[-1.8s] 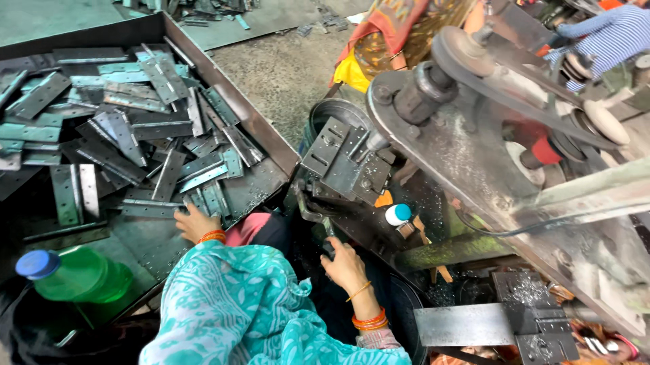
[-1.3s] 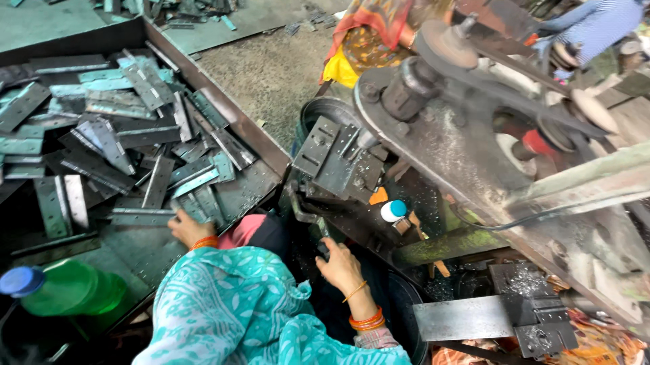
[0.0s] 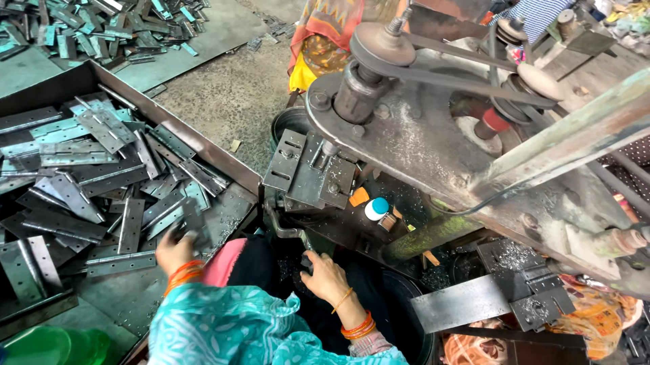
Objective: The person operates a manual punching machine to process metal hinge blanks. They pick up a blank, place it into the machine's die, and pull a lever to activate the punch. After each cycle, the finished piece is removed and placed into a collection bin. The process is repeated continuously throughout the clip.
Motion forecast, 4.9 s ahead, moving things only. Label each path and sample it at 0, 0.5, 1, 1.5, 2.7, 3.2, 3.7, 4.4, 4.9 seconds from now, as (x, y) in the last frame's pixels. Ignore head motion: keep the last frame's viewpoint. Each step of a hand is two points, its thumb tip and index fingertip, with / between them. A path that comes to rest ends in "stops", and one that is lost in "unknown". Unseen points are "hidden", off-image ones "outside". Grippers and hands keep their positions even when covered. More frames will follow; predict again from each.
steel hinge blank: (193, 220) (301, 185) (306, 174) (308, 169) (316, 169) (315, 164) (317, 166) (318, 160) (320, 160)
bent metal lever with black grip: (308, 260) (309, 260) (306, 259) (303, 255) (309, 277) (310, 255) (311, 262) (308, 260) (309, 272)
left hand: (193, 231)/(183, 221) (301, 223)/(305, 201) (301, 208)/(303, 193) (300, 194)/(302, 185) (305, 203)/(309, 191) (309, 188)/(306, 186) (307, 189)/(309, 180) stops
right hand: (302, 275)/(307, 253) (303, 276)/(308, 252) (301, 272)/(305, 250) (299, 269)/(302, 251) (301, 298)/(305, 272) (307, 275)/(312, 252) (307, 280)/(314, 255) (307, 276)/(312, 253) (306, 292)/(311, 266)

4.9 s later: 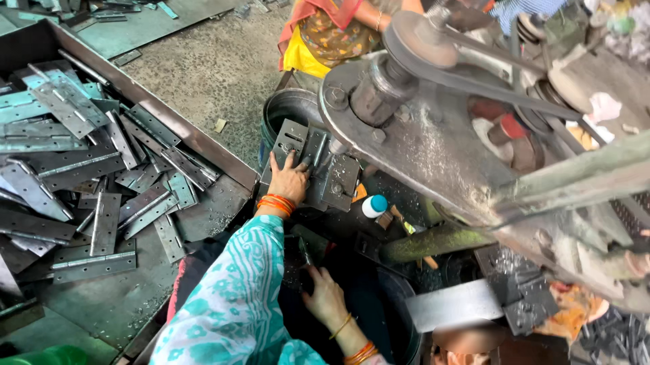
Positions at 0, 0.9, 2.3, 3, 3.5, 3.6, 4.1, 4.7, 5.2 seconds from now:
steel hinge blank: (318, 153) (318, 155) (310, 177) (323, 190) (321, 193) (316, 191) (315, 173) (316, 163) (315, 160)
bent metal lever with black grip: (307, 276) (308, 273) (310, 263) (328, 276) (328, 276) (328, 276) (315, 262) (311, 266) (307, 265)
left hand: (301, 184)/(308, 171) (311, 183)/(308, 172) (306, 203)/(299, 198) (297, 190)/(299, 178) (299, 192)/(300, 169) (303, 204)/(302, 185) (304, 197)/(304, 192) (305, 188)/(305, 184) (307, 184)/(305, 182)
right hand: (303, 296)/(307, 267) (304, 289)/(307, 264) (307, 278)/(312, 254) (336, 224)/(348, 206) (335, 220)/(335, 208) (325, 222)/(323, 208) (310, 276)/(314, 250) (307, 282)/(313, 256) (303, 277)/(309, 257)

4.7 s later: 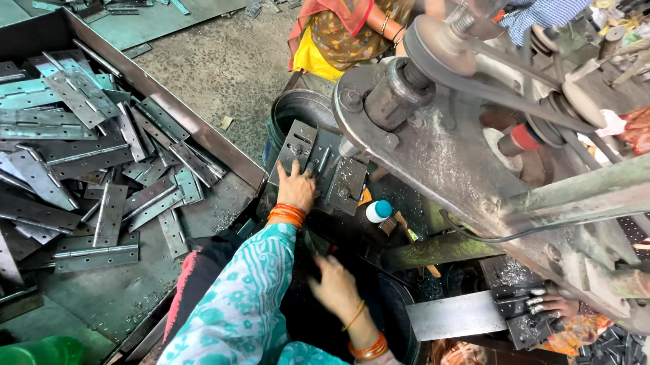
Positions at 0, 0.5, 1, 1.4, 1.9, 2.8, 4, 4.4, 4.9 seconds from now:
steel hinge blank: (322, 163) (321, 160) (323, 159) (323, 154) (291, 145) hidden hidden hidden hidden
steel hinge blank: (173, 233) (173, 233) (173, 233) (173, 233) (173, 233) (162, 234) (313, 178) (321, 157) (325, 156)
bent metal lever with black grip: (314, 266) (310, 265) (305, 282) (304, 297) (313, 265) (313, 267) (311, 267) (311, 266) (308, 281)
left hand: (310, 187)/(310, 183) (312, 184)/(310, 182) (315, 189)/(311, 179) (316, 183)/(311, 172) (285, 169)/(281, 149) (165, 249)/(153, 225) (301, 219)/(306, 200) (302, 209)/(323, 186) (306, 196)/(306, 185)
right hand: (309, 282)/(315, 256) (305, 277)/(312, 257) (299, 289)/(305, 267) (295, 305)/(301, 278) (311, 274)/(315, 253) (311, 272)/(314, 254) (307, 278)/(313, 255) (307, 281)/(314, 256) (303, 292)/(308, 266)

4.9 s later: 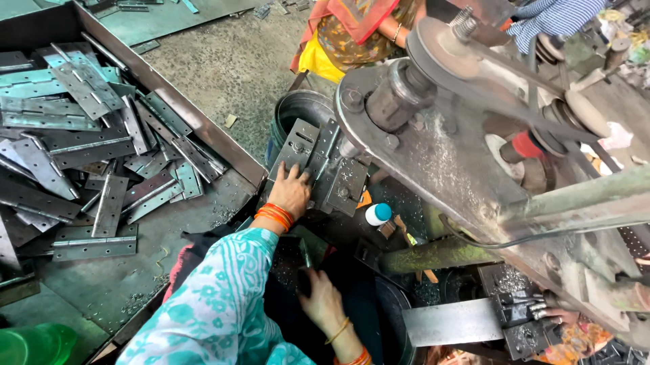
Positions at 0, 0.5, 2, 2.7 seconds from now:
left hand: (306, 195)/(305, 184) (308, 186)/(308, 180) (315, 175)/(313, 169) (315, 177)/(314, 166)

